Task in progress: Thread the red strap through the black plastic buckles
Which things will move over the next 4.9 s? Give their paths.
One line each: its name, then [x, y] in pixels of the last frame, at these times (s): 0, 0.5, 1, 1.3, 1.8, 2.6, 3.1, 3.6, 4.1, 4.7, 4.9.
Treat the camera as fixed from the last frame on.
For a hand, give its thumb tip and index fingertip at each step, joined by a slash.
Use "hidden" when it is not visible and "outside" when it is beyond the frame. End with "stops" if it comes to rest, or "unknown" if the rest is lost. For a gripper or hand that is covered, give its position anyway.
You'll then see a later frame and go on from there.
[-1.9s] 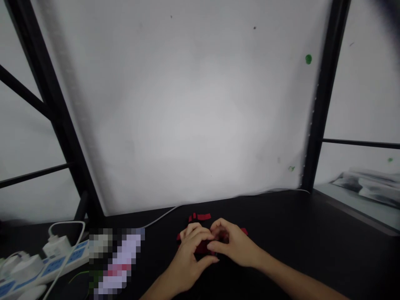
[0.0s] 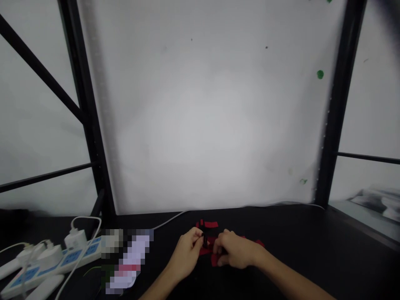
red strap: [216, 258] [217, 252] [221, 240] [216, 242] [212, 246] [212, 251] [213, 242] [214, 246] [207, 245] [219, 249] [223, 256]
black plastic buckle: [204, 238] [211, 246] [212, 239] [210, 241] hidden hidden [214, 240] [212, 242] hidden hidden hidden
left hand: [204, 237]/[206, 243] [212, 246]/[215, 257] [213, 239]/[209, 253] [207, 234]/[207, 248] [210, 236]/[208, 236] [211, 243]/[212, 242] [210, 239]/[210, 240] [213, 239]/[212, 235] [215, 250]/[216, 235] [217, 258]/[221, 241] [222, 263]/[226, 249]
right hand: [220, 268]/[214, 258] [217, 249]/[215, 252] [217, 248]/[211, 236] [211, 256]/[206, 241] [220, 264]/[212, 245] [215, 271]/[216, 255] [218, 252]/[212, 235] [216, 260]/[209, 240] [213, 238]/[217, 244] [225, 255]/[224, 252] [220, 250]/[221, 247]

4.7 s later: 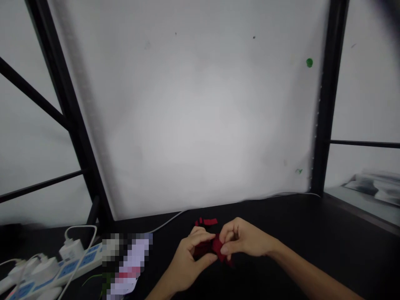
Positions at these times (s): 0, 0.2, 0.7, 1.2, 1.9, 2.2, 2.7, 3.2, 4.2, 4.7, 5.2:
red strap: [216, 247] [221, 254] [216, 255] [212, 261] [206, 253] [203, 239] [206, 236] [214, 227] [227, 214] [229, 217] [229, 217]
red strap: hidden hidden hidden hidden hidden hidden hidden hidden [213, 243] [212, 240] [205, 243]
black plastic buckle: hidden hidden hidden hidden [209, 242] [210, 238] [203, 236] [204, 229] [218, 218] stops
left hand: [215, 256]/[219, 239] [220, 261]/[224, 247] [214, 254]/[220, 245] [214, 258]/[225, 249] [207, 243]/[212, 236] [209, 248]/[206, 230] [207, 242]/[208, 228] [206, 235]/[210, 220] [198, 227]/[199, 215] [202, 247]/[200, 241] [214, 246]/[217, 241]
right hand: [222, 253]/[222, 249] [217, 248]/[219, 245] [217, 249]/[218, 252] [214, 248]/[222, 256] [215, 245]/[214, 253] [211, 236]/[211, 245] [215, 231]/[221, 236] [222, 221]/[221, 223] [223, 219]/[222, 215] [228, 241]/[227, 235] [215, 243]/[218, 232]

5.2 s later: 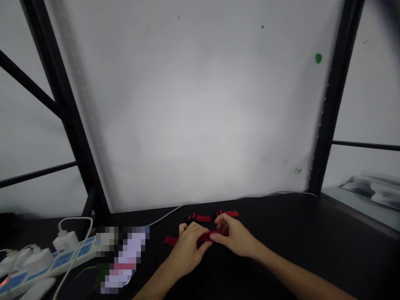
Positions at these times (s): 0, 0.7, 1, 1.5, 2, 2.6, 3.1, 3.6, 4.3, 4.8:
red strap: [201, 238] [201, 238] [201, 238] [197, 235] [201, 238] [202, 242] [204, 242] [205, 247] [210, 251] [207, 246]
black plastic buckle: hidden hidden hidden hidden [217, 231] [215, 231] [212, 236] hidden hidden [210, 246]
left hand: [210, 242]/[214, 236] [206, 242]/[209, 235] [206, 242]/[209, 235] [203, 237]/[204, 232] [206, 241]/[207, 235] [210, 244]/[212, 238] [211, 247]/[212, 236] [215, 254]/[214, 243] [216, 267]/[217, 251] [217, 258]/[213, 247]
right hand: [212, 238]/[215, 228] [218, 261]/[218, 249] [221, 260]/[220, 250] [213, 262]/[207, 250] [216, 234]/[216, 233] [216, 225]/[212, 229] [214, 229]/[212, 232] [214, 240]/[214, 236] [214, 256]/[212, 250] [213, 248]/[209, 246]

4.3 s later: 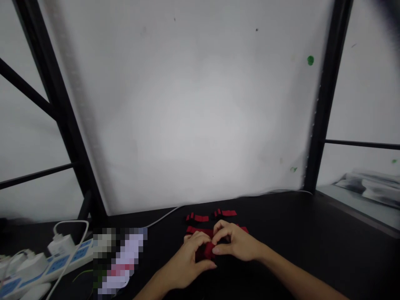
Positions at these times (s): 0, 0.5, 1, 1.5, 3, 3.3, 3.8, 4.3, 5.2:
red strap: [209, 250] [206, 245] [206, 243] [221, 245] [209, 243] [209, 242] [212, 242] [207, 240] [207, 240]
black plastic buckle: hidden [208, 245] [217, 245] [224, 245] hidden hidden hidden hidden hidden
left hand: [215, 266]/[215, 250] [215, 257]/[212, 246] [213, 250]/[213, 239] [215, 287]/[207, 256] [208, 255]/[215, 239] [205, 237]/[204, 243] [207, 238]/[201, 249] [201, 230]/[201, 241] [205, 239]/[205, 236]
right hand: [212, 255]/[211, 249] [211, 247]/[208, 245] [211, 236]/[213, 240] [239, 236]/[247, 238] [212, 243]/[212, 231] [210, 239]/[205, 235] [208, 257]/[200, 239] [213, 261]/[205, 238] [207, 255]/[202, 234]

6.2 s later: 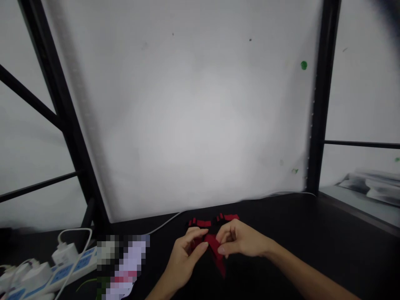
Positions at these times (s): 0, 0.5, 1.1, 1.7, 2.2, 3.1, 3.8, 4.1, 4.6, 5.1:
red strap: [215, 249] [214, 258] [205, 251] [199, 244] [201, 237] [198, 219] [202, 220] stops
red strap: hidden hidden hidden hidden hidden [204, 248] [212, 241] [210, 245] [207, 243] [206, 245]
black plastic buckle: hidden hidden hidden hidden [202, 235] [193, 218] stops
black plastic buckle: [207, 240] [206, 238] [204, 238] [208, 241] [198, 237] [188, 221] stops
left hand: [206, 243]/[209, 231] [208, 244]/[215, 241] [203, 241]/[208, 235] [208, 250]/[208, 233] [202, 244]/[205, 228] [184, 226]/[191, 218] [203, 235]/[211, 235] [204, 250]/[208, 243] [211, 248]/[215, 241] [212, 250]/[216, 242]
right hand: [218, 251]/[218, 244] [211, 241]/[212, 244] [210, 242]/[210, 252] [208, 239]/[214, 253] [212, 232]/[212, 231] [206, 218]/[206, 214] [224, 235]/[225, 237] [221, 241]/[223, 236] [237, 271]/[231, 251] [225, 241]/[222, 232]

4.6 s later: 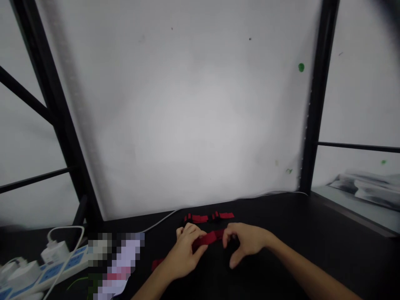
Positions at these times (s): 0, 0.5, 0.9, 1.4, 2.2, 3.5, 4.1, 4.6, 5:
red strap: [201, 241] [200, 243] [203, 243] [205, 245] [203, 242] [212, 236] [226, 248] [217, 257] [216, 252]
black plastic buckle: hidden [220, 231] [213, 236] hidden hidden [207, 237] [238, 241] hidden hidden
left hand: [205, 246]/[209, 239] [206, 247]/[210, 240] [207, 247]/[210, 239] [210, 252]/[212, 240] [211, 257]/[213, 244] [205, 247]/[208, 234] [200, 292]/[196, 270] [202, 274]/[201, 264] [203, 282]/[200, 265]
right hand: [230, 268]/[225, 248] [220, 238]/[216, 230] [214, 233]/[210, 235] [213, 231]/[212, 233] [210, 244]/[210, 244] [215, 230]/[222, 237] [243, 231]/[239, 227] [217, 263]/[213, 255] [218, 254]/[214, 252]

